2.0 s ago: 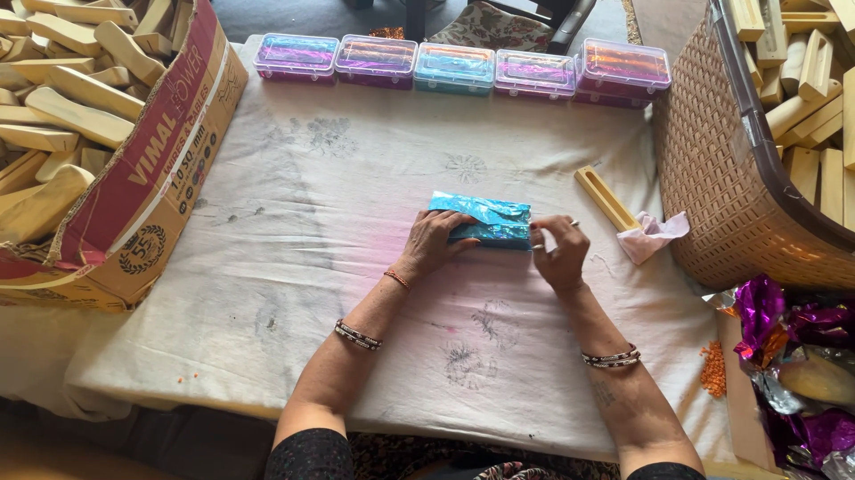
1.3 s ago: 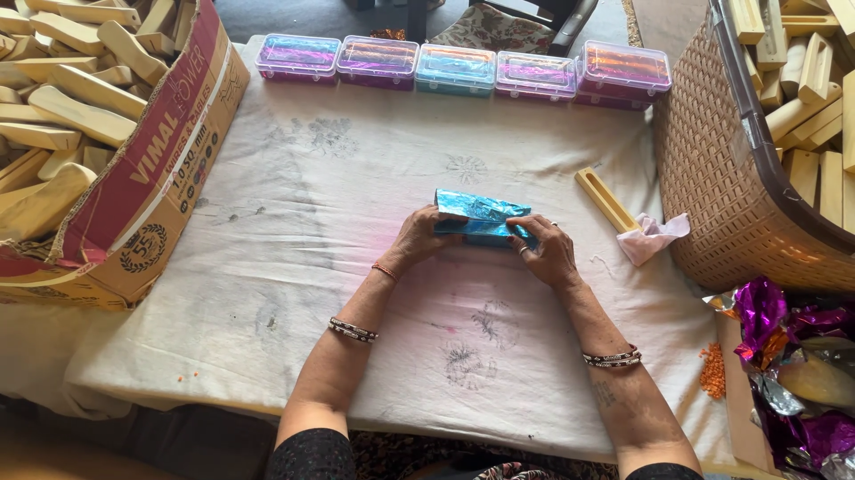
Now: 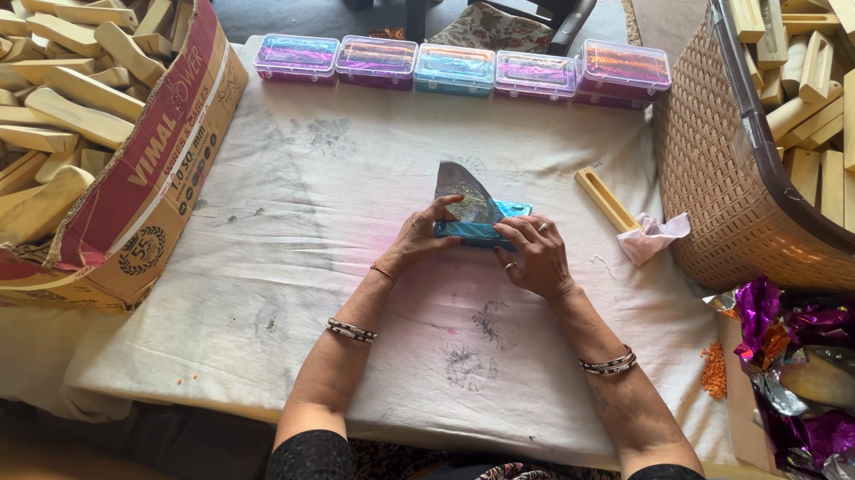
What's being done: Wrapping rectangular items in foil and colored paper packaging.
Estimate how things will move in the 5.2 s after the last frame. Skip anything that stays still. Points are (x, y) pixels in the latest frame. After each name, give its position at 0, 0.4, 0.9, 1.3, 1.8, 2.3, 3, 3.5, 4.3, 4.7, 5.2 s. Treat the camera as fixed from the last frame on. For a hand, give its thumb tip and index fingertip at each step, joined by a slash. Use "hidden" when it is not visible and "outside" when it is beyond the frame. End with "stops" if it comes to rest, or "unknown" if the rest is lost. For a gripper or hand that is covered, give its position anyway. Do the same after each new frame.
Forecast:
left hand: (462, 243)/(463, 195) (461, 240)/(457, 220) (463, 231)/(460, 225) (459, 225)/(454, 224) (463, 244)/(460, 226) (450, 248)/(456, 223) (453, 248)/(454, 223) (459, 243)/(456, 226) (468, 234)/(464, 221) (458, 236)/(463, 221) (461, 229)/(460, 225)
right hand: (497, 249)/(496, 224) (503, 243)/(506, 221) (505, 236)/(505, 226) (511, 232)/(512, 228) (506, 246)/(508, 223) (504, 247)/(509, 224) (513, 249)/(516, 225) (517, 241)/(516, 229) (523, 234)/(520, 225) (514, 244)/(515, 224) (517, 232)/(517, 226)

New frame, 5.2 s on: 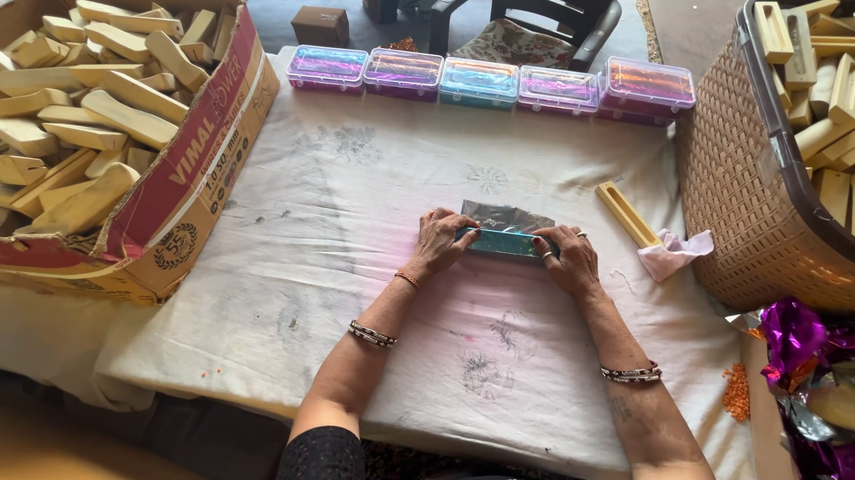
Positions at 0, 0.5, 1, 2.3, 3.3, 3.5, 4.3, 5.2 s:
right hand: (534, 241)/(535, 235) (528, 255)/(531, 234) (530, 249)/(529, 239) (536, 244)/(534, 238) (532, 245)/(533, 232) (535, 244)/(535, 230) (530, 261)/(530, 231) (536, 257)/(530, 232)

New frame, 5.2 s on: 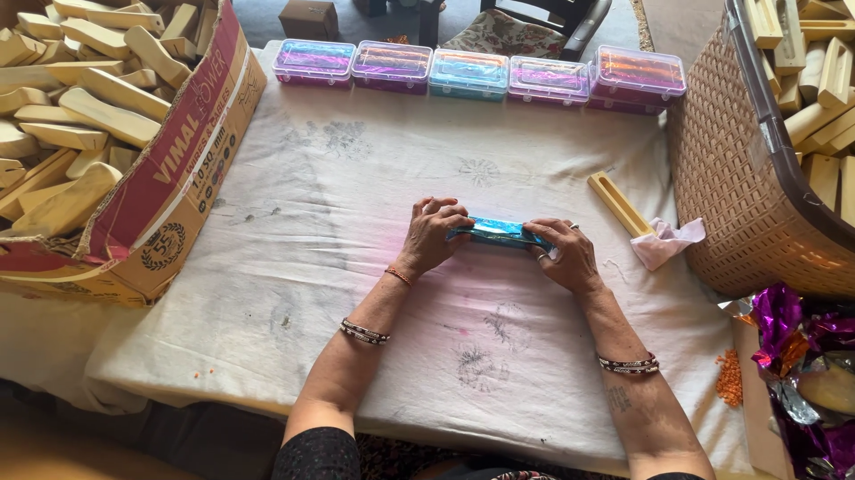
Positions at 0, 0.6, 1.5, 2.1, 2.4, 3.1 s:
blue metallic foil roll: (497, 232) (503, 220) (628, 189) (626, 189) (638, 185) (643, 196)
right hand: (530, 250)/(524, 226) (537, 243)/(531, 219) (629, 223)/(649, 209) (626, 217)/(647, 208) (600, 209)/(608, 199) (840, 153)/outside

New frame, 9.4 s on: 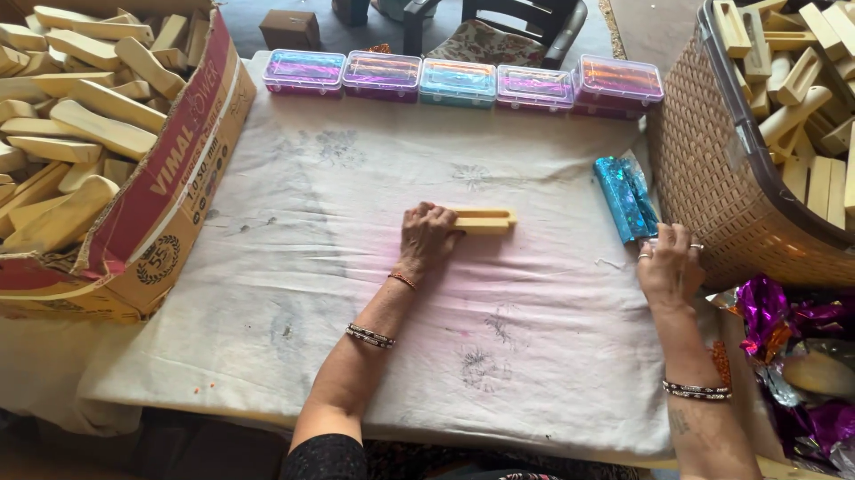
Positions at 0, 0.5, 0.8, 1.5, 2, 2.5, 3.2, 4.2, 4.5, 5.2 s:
pale pink wiping cloth: (664, 248) (648, 257) (531, 246) (542, 231) (507, 248) (551, 229) (570, 221) (515, 246) (557, 228) (577, 226)
slotted wooden block: (474, 227) (458, 217) (477, 231) (471, 225) (527, 254) (512, 246) (524, 247) (534, 253) (527, 250) (529, 246)
slotted wooden block: (472, 213) (456, 205) stops
left hand: (465, 235)/(456, 220) (448, 225)/(437, 209) (467, 229)/(464, 226) (461, 239)/(454, 222) (501, 268)/(492, 244) (503, 253)/(491, 251) (507, 264)/(491, 252) (512, 270)/(503, 258) (509, 259)/(503, 244) (507, 256)/(494, 246)
right hand: (641, 244)/(656, 225) (642, 262)/(649, 255) (543, 264)/(533, 245) (548, 248)/(539, 231) (508, 258)/(505, 241) (546, 238)/(542, 226) (565, 222)/(558, 216) (509, 269)/(510, 240) (567, 226)/(560, 226) (579, 231)/(575, 219)

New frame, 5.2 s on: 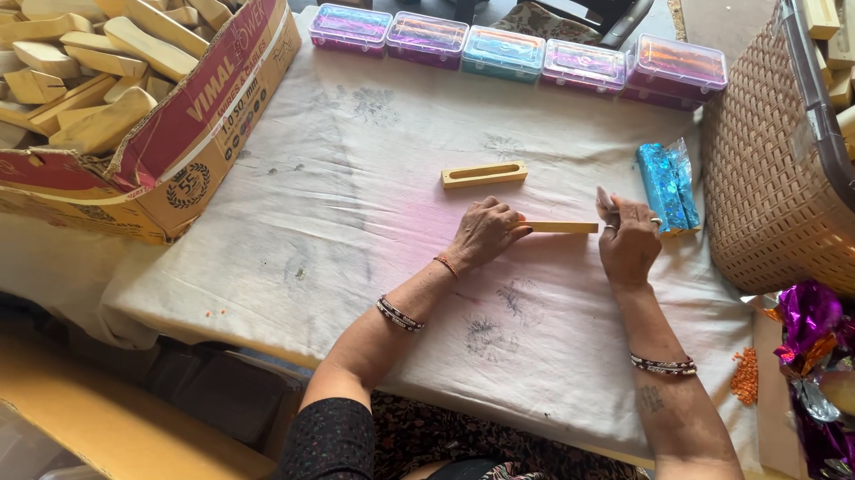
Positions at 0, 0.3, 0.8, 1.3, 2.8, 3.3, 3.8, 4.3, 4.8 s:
pale pink wiping cloth: (607, 208) (525, 214) (571, 202) (599, 204) (595, 205) (595, 211) (574, 213) (527, 219) (589, 208)
slotted wooden block: (553, 227) (552, 224) (540, 232) (554, 227) (547, 225) (547, 225) (539, 228) (535, 229) (525, 177)
left hand: (529, 233)/(517, 223) (529, 234)/(522, 225) (529, 238)/(521, 225) (526, 244)/(514, 226) (520, 224)/(516, 220) (526, 238)/(517, 223) (524, 243)/(514, 223) (528, 235)/(517, 226) (500, 197)/(488, 192)
right hand: (608, 217)/(607, 204) (535, 236)/(531, 215) (572, 217)/(572, 199) (602, 212)/(602, 204) (602, 216)/(603, 198) (606, 220)/(600, 202) (576, 225)/(573, 215) (544, 234)/(536, 218) (601, 218)/(595, 209)

